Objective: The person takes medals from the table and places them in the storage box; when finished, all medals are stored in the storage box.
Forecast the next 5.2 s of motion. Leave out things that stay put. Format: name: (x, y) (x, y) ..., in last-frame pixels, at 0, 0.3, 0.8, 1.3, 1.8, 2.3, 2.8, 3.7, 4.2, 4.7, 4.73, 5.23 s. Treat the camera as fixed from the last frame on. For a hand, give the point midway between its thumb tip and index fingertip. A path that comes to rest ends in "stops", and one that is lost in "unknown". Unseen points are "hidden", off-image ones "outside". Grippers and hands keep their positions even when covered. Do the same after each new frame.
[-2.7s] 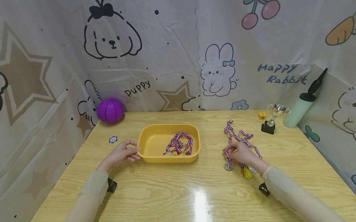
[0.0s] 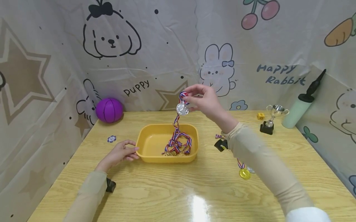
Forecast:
silver medal with striped ribbon: (182, 109) (180, 124) (178, 145) (178, 152) (181, 153) stops
right hand: (183, 97) (181, 113) (179, 134) (177, 142) (178, 140) (187, 131) (215, 137) (242, 161) (237, 161) (233, 160) stops

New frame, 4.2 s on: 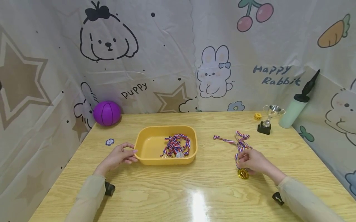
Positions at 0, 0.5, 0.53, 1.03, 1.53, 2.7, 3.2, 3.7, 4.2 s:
gold medal with striped ribbon: (243, 174) (240, 173) (240, 173) (240, 173) (238, 171) (230, 163) (227, 147) (211, 136) (186, 124)
right hand: (236, 161) (231, 161) (231, 161) (231, 161) (230, 156) (227, 148) (224, 133) (207, 121) (183, 109)

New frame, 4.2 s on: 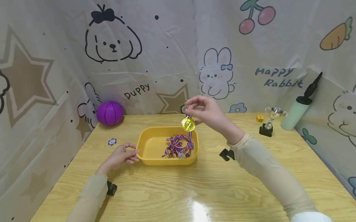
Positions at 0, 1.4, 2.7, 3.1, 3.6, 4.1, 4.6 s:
gold medal with striped ribbon: (188, 125) (157, 148) (158, 155) stops
right hand: (185, 110) (157, 136) (157, 144) (158, 140) (174, 136) (223, 142) (258, 149)

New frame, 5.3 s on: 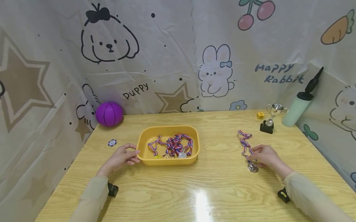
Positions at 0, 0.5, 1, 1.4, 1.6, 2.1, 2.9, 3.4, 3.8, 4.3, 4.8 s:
silver medal with striped ribbon: (253, 167) (253, 167) (253, 167) (253, 168) (253, 167) (251, 165) (246, 157) (239, 151) (228, 140) (187, 137) (162, 147)
right hand: (248, 153) (248, 155) (249, 155) (248, 154) (247, 152) (247, 150) (241, 144) (234, 136) (222, 124) (184, 122) (161, 133)

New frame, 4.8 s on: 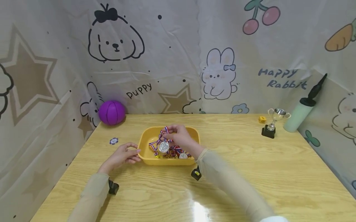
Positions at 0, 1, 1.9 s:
silver medal with striped ribbon: (164, 147) (160, 154) (162, 155)
right hand: (163, 133) (160, 141) (160, 144)

